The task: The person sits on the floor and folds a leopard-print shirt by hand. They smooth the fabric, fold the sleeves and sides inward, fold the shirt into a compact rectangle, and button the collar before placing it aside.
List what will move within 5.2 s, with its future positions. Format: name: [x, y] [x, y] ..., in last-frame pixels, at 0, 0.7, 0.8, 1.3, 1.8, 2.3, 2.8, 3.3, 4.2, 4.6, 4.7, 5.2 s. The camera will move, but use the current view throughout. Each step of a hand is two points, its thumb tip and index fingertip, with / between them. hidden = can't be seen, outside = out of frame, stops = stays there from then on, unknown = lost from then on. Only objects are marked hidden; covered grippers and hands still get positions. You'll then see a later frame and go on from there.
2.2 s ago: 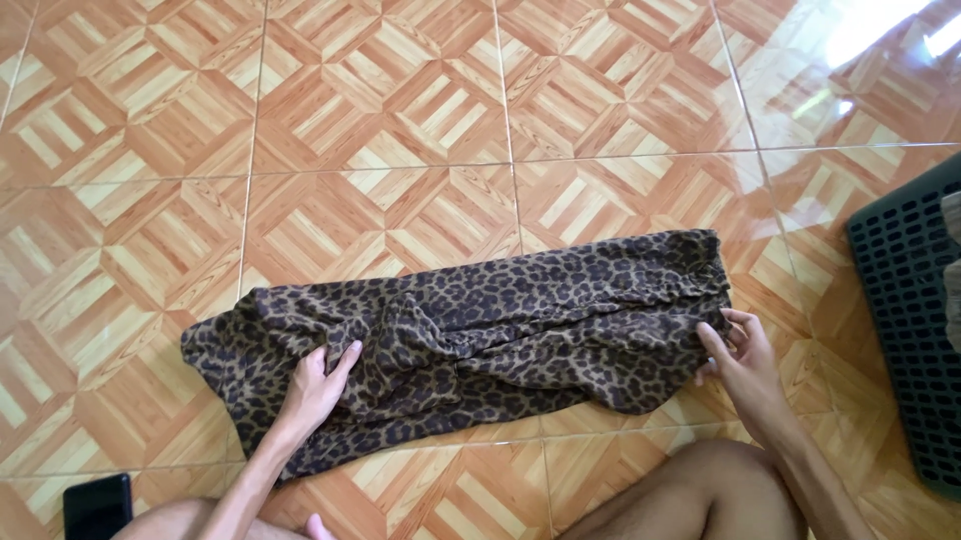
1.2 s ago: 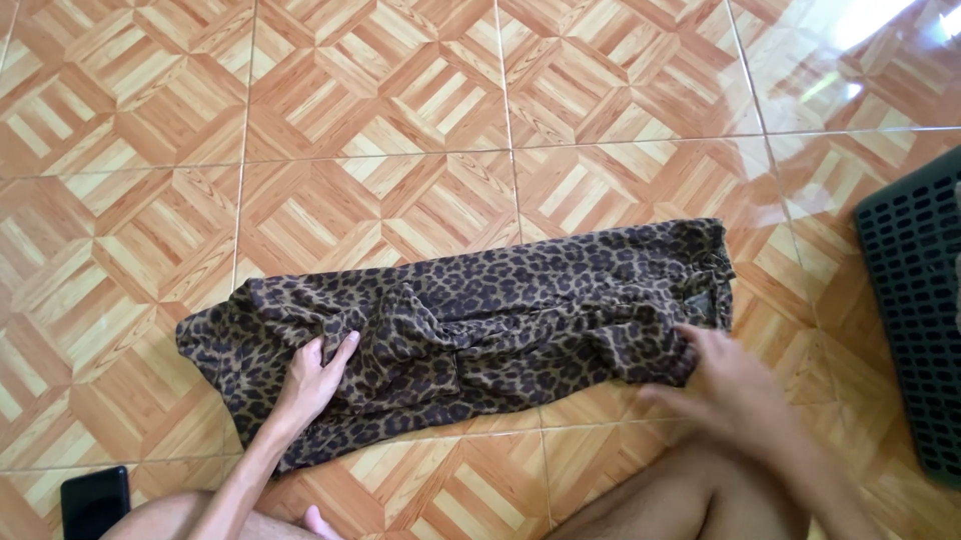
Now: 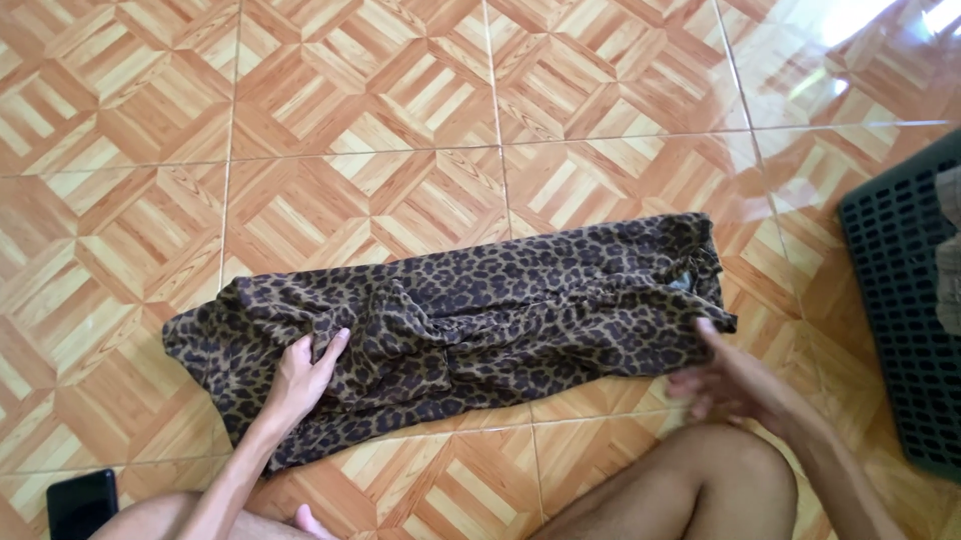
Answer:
leopard-print shirt: [447, 333] [451, 333] [447, 331] [449, 331] [437, 323] [436, 321] [438, 321] [446, 317] [441, 321] [441, 322] [441, 324] [502, 324]
left hand: [344, 334]/[330, 362] [348, 334]/[328, 365] [346, 335]/[326, 364] [305, 343]/[284, 303] [289, 325]/[271, 288] [290, 327]/[270, 287] [292, 328]/[271, 288] [294, 327]/[273, 288] [380, 397]/[420, 389] [414, 409]/[414, 386] [397, 386]/[394, 365] [192, 305]/[214, 296]
right hand: [701, 319]/[671, 378] [799, 314]/[784, 315] [785, 302]/[766, 306] [680, 290]/[675, 295] [741, 280]/[744, 303] [696, 280]/[702, 288] [705, 262]/[707, 269] [708, 234]/[695, 236] [730, 317]/[719, 313] [721, 282]/[711, 302] [696, 275]/[694, 300] [738, 253]/[737, 248]

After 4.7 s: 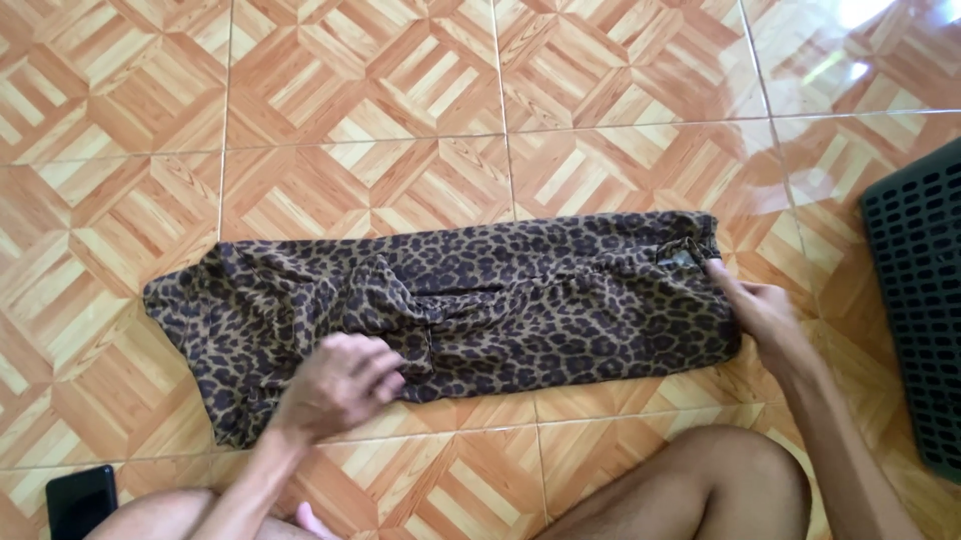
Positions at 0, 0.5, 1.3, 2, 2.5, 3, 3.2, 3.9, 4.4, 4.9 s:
leopard-print shirt: [441, 315] [502, 317] [374, 326] [375, 271] [371, 223] [428, 309] [436, 311] [431, 372] [429, 354] [439, 356]
left hand: [394, 379]/[391, 358] [183, 294]/[206, 285] [291, 335]/[284, 307] [267, 294]/[248, 258] [226, 285]/[270, 277] [357, 405]/[344, 401] [354, 404]/[357, 415] [345, 315]/[327, 316] [352, 276]/[319, 258] [389, 213]/[374, 236]
right hand: [706, 267]/[704, 294] [753, 245]/[751, 240] [456, 285]/[473, 277] [434, 201]/[452, 161] [421, 320]/[324, 303] [506, 408]/[513, 404] [527, 407]/[534, 414] [487, 300]/[501, 292] [503, 241]/[514, 229] [400, 229]/[420, 234]

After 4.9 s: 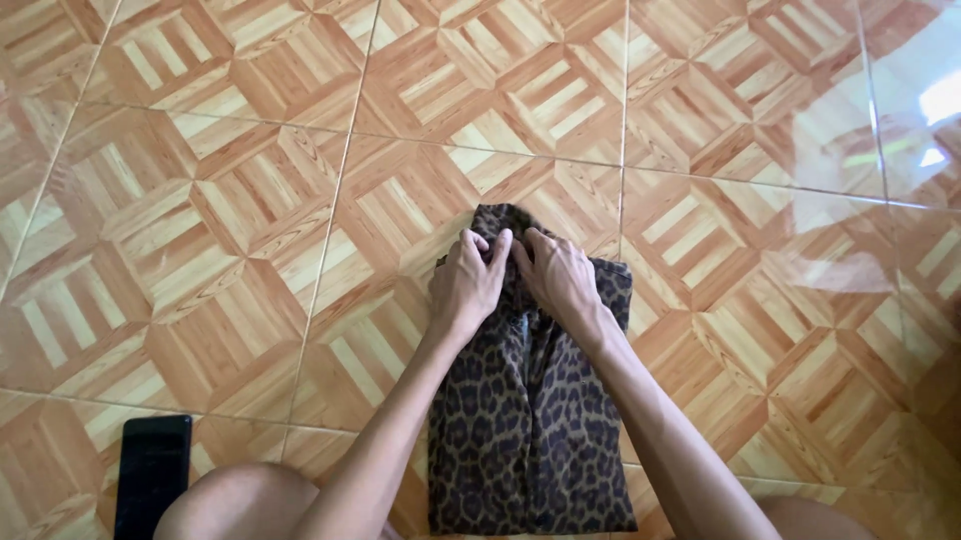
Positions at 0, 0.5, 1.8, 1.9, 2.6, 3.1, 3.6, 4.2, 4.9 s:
left hand: [513, 236]/[485, 253] [483, 251]/[481, 261] [482, 253]/[463, 255] [476, 268]/[461, 259] [476, 249]/[455, 233] [510, 339]/[511, 332] [515, 329]/[514, 325] stops
right hand: [511, 250]/[524, 258] [564, 232]/[565, 235] [567, 263]/[578, 266] [565, 267]/[574, 277] [610, 250]/[602, 271] [526, 340]/[532, 335] [527, 331]/[538, 325] [529, 326]/[543, 324] [526, 333]/[544, 325]

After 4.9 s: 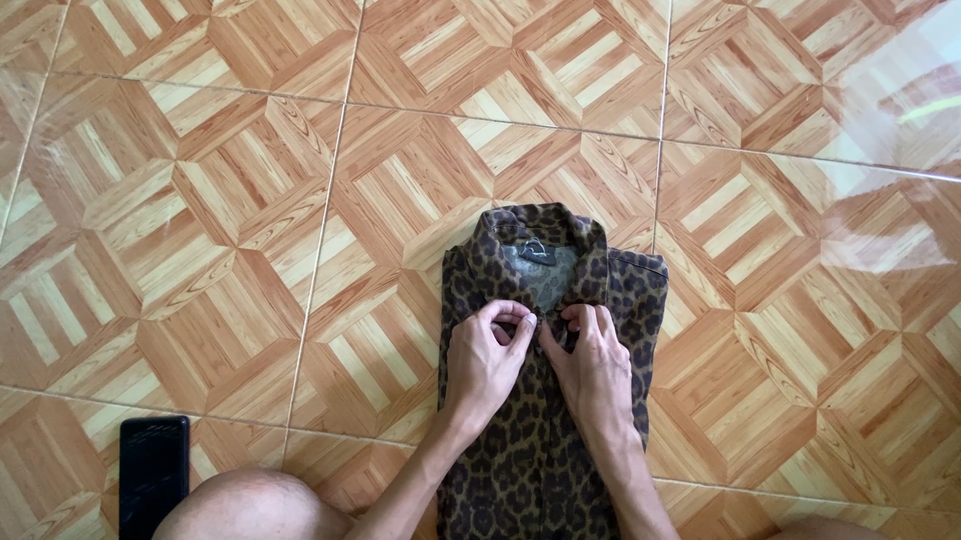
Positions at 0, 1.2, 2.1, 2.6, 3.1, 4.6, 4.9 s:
right hand: [546, 328]/[566, 319] [555, 331]/[557, 319] [554, 329]/[554, 319] [548, 328]/[552, 317] [554, 329]/[554, 321] [545, 326]/[547, 317] [543, 325]/[546, 316]

